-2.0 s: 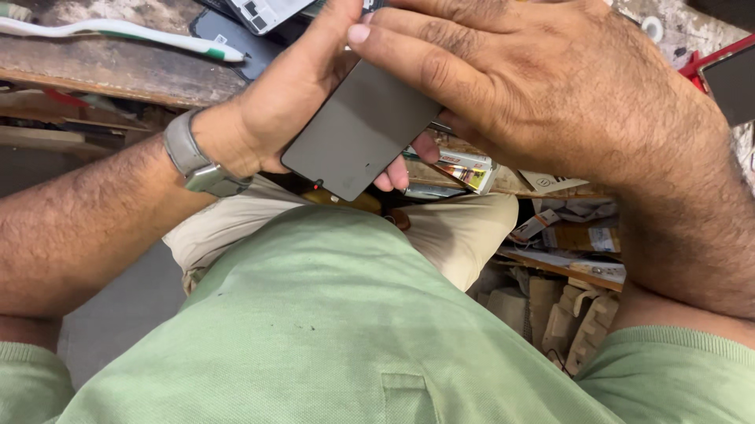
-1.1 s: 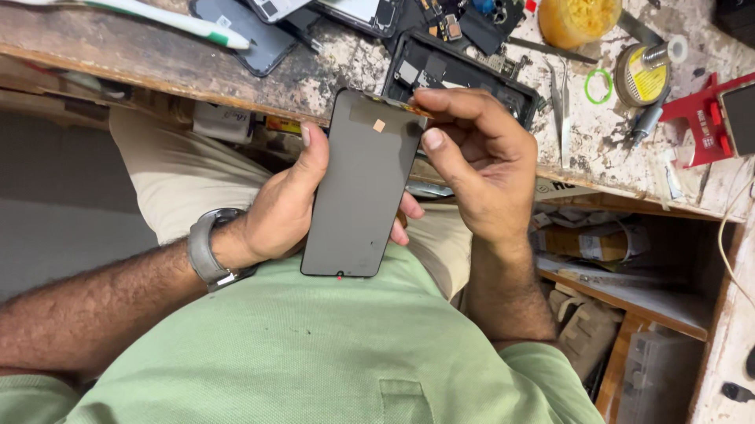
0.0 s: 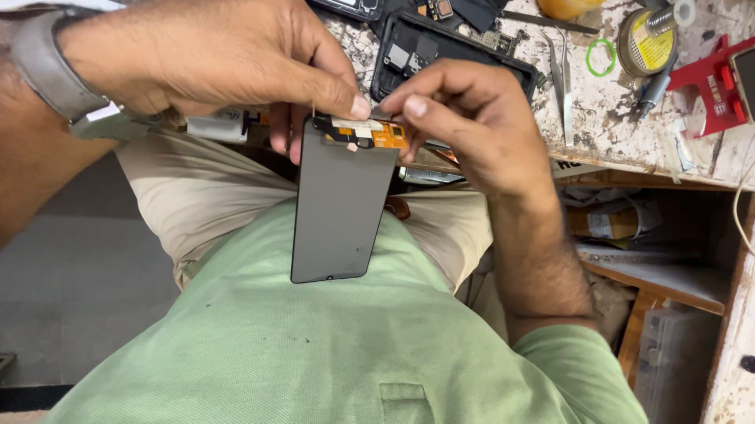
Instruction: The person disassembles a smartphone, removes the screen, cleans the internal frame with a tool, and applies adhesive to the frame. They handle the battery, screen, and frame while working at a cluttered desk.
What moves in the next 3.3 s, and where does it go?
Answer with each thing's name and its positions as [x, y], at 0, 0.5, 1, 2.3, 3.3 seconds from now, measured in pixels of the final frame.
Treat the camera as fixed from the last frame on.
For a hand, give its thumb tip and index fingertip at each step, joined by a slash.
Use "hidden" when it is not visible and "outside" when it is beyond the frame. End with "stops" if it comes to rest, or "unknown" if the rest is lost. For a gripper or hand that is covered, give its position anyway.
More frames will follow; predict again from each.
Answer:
left hand: [362, 108]/[354, 131] [352, 117]/[349, 139] [353, 113]/[343, 137] [333, 131]/[339, 136] [331, 129]/[331, 134]
right hand: [411, 107]/[396, 108] [390, 116]/[386, 123] [387, 117]/[388, 123] [380, 122]/[377, 124] [385, 191]/[415, 178]

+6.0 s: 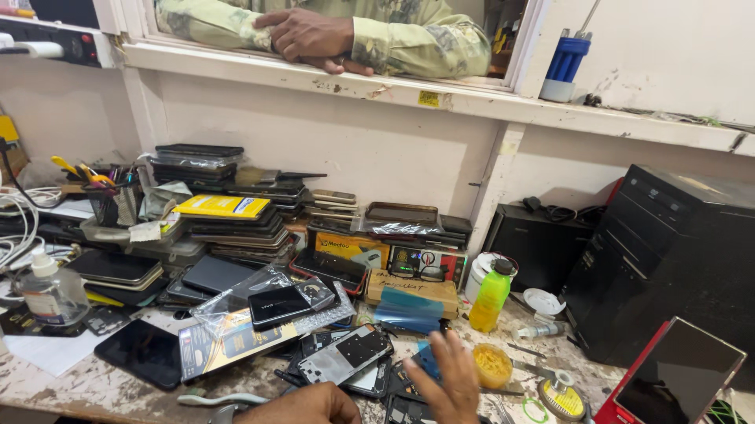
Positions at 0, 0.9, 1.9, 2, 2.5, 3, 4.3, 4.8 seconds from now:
dark phone screen with orange flex cable: hidden hidden [388, 414] [390, 422] outside stops
right hand: [416, 379]/[410, 362] [388, 417]/[403, 373] [411, 395]/[411, 371] [397, 387]/[397, 365] [378, 382]/[377, 377] [375, 376]/[372, 373] [395, 382]/[390, 360] [387, 377]/[379, 369]

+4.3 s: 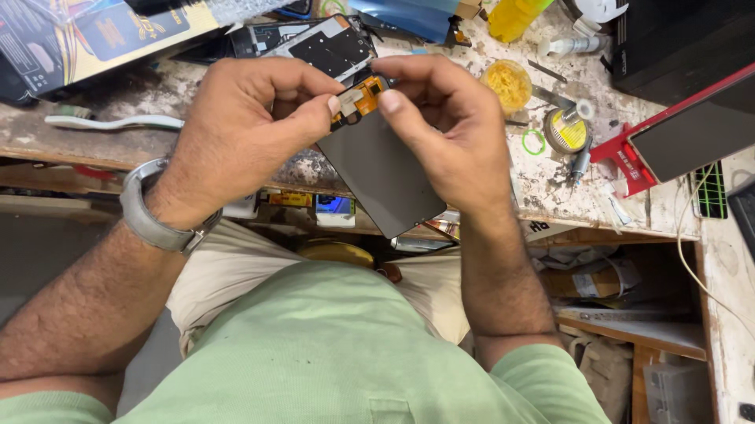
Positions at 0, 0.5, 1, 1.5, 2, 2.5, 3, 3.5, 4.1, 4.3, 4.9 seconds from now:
dark phone screen with orange flex cable: [380, 163] [378, 166] [374, 171] [373, 165] [380, 168] [377, 166] [372, 158] [369, 157] [363, 166] [361, 168] [356, 158]
left hand: [334, 104]/[345, 102] [338, 113]/[346, 108] [337, 116]/[346, 113] [317, 91]/[340, 106] [332, 119]/[339, 131] [328, 120]/[335, 124] [323, 124]/[335, 119] [323, 118]/[333, 120] [328, 117]/[329, 121] [327, 118]/[328, 120] [301, 110]/[306, 120]
right hand: [388, 101]/[383, 67] [377, 93]/[364, 79] [381, 94]/[364, 90] [386, 100]/[378, 92] [385, 100]/[377, 92] [381, 93]/[372, 89] [375, 89]/[368, 82] [374, 90]/[365, 81] [366, 94]/[364, 98] [373, 88]/[364, 97] [394, 105]/[379, 107]

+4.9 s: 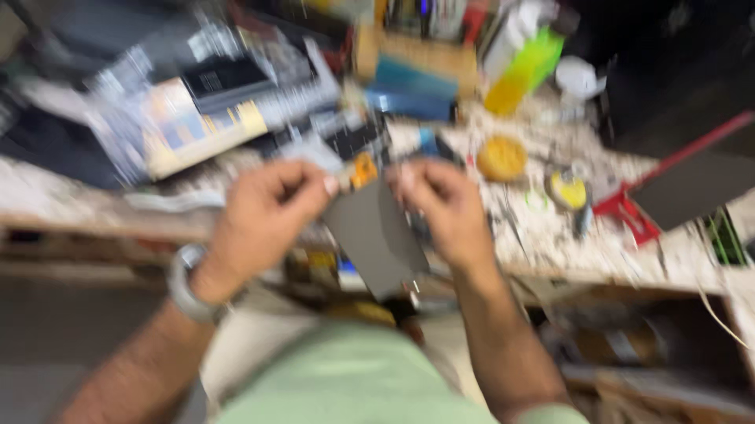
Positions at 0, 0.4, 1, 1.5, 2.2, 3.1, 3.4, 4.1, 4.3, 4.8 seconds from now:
dark phone screen with orange flex cable: [373, 226] [370, 182] [399, 191] [386, 179] [369, 152] [403, 175] [411, 209] [410, 218] [396, 209] [415, 64]
left hand: [327, 189]/[331, 196] [307, 147]/[306, 168] [315, 153]/[330, 161] [319, 167]/[332, 173] [304, 175]/[315, 143] [317, 168]/[339, 153] [347, 178]/[354, 167] [348, 192]/[351, 186] [340, 187]/[346, 176] [303, 200]/[306, 166]
right hand: [405, 181]/[393, 182] [394, 223]/[412, 169] [400, 262]/[492, 196] [407, 236]/[438, 169] [406, 206]/[434, 130] [427, 225]/[461, 164] [446, 250]/[464, 203] [435, 261]/[445, 200] [422, 253]/[421, 186] [435, 108]/[438, 28]

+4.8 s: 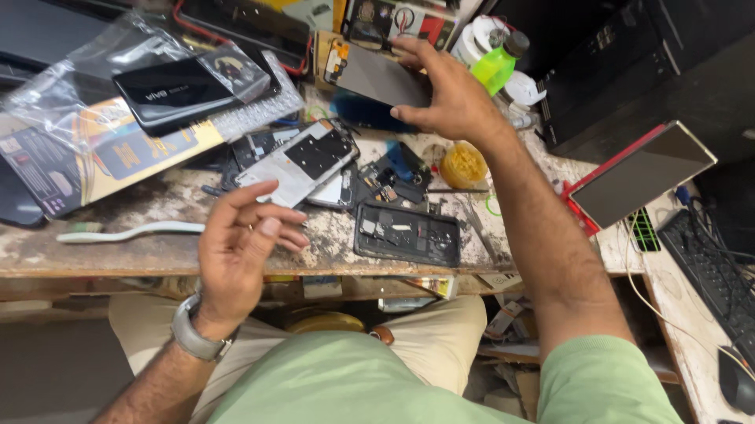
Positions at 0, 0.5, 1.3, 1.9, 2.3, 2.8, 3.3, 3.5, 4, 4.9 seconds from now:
dark phone screen with orange flex cable: [377, 77] [366, 66] hidden hidden hidden [378, 89] stops
silver phone midframe with black patch: [298, 164] [298, 164] [298, 164] [289, 180] [290, 179] [303, 187] [292, 294] [272, 291] [159, 277] [191, 281]
long black tweezers: [216, 192] [216, 192] [216, 192] [216, 192] [216, 192] [216, 192] [216, 192] [216, 192] [241, 206] [259, 210]
left hand: [274, 222]/[274, 185] [281, 236]/[288, 198] [229, 244]/[250, 231] [218, 261]/[251, 239] [270, 296]/[301, 289] [228, 244]/[278, 241] [246, 228]/[302, 226] [223, 232]/[289, 225] [69, 254]/[192, 217] [124, 241]/[226, 210]
right hand: [397, 119]/[399, 41] [379, 100]/[373, 29] unknown

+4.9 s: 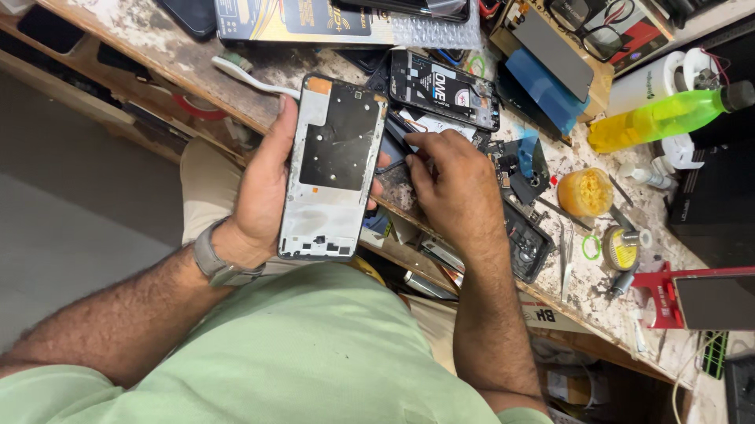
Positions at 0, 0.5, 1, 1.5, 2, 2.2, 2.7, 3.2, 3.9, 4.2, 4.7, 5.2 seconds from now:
silver phone midframe with black patch: [332, 167] [363, 208] [389, 233] [392, 237] [388, 243] [388, 241] [395, 237] [405, 237] [400, 238] [391, 240] [388, 240] [382, 245]
long black tweezers: [399, 135] [517, 187] [496, 245] [499, 250] [508, 252] [500, 246] [498, 251] [493, 254] [489, 254] [486, 252] [486, 253] [480, 254]
left hand: [279, 99]/[370, 119] [318, 137]/[402, 162] [346, 163]/[423, 191] [348, 166]/[425, 194] [345, 173]/[420, 202] [345, 173]/[418, 202] [348, 174]/[418, 181] [357, 181]/[417, 169] [349, 182]/[410, 167] [343, 181]/[403, 171] [339, 182]/[398, 177] [334, 190]/[389, 190]
right hand: [411, 160]/[409, 138] [484, 182]/[505, 173] [453, 213]/[478, 214] [455, 214]/[479, 220] [461, 213]/[483, 221] [453, 213]/[476, 219] [454, 218]/[474, 214] [445, 207]/[460, 202] [440, 207]/[457, 205] [434, 208]/[450, 203] [433, 211]/[450, 209] [424, 211]/[439, 208]

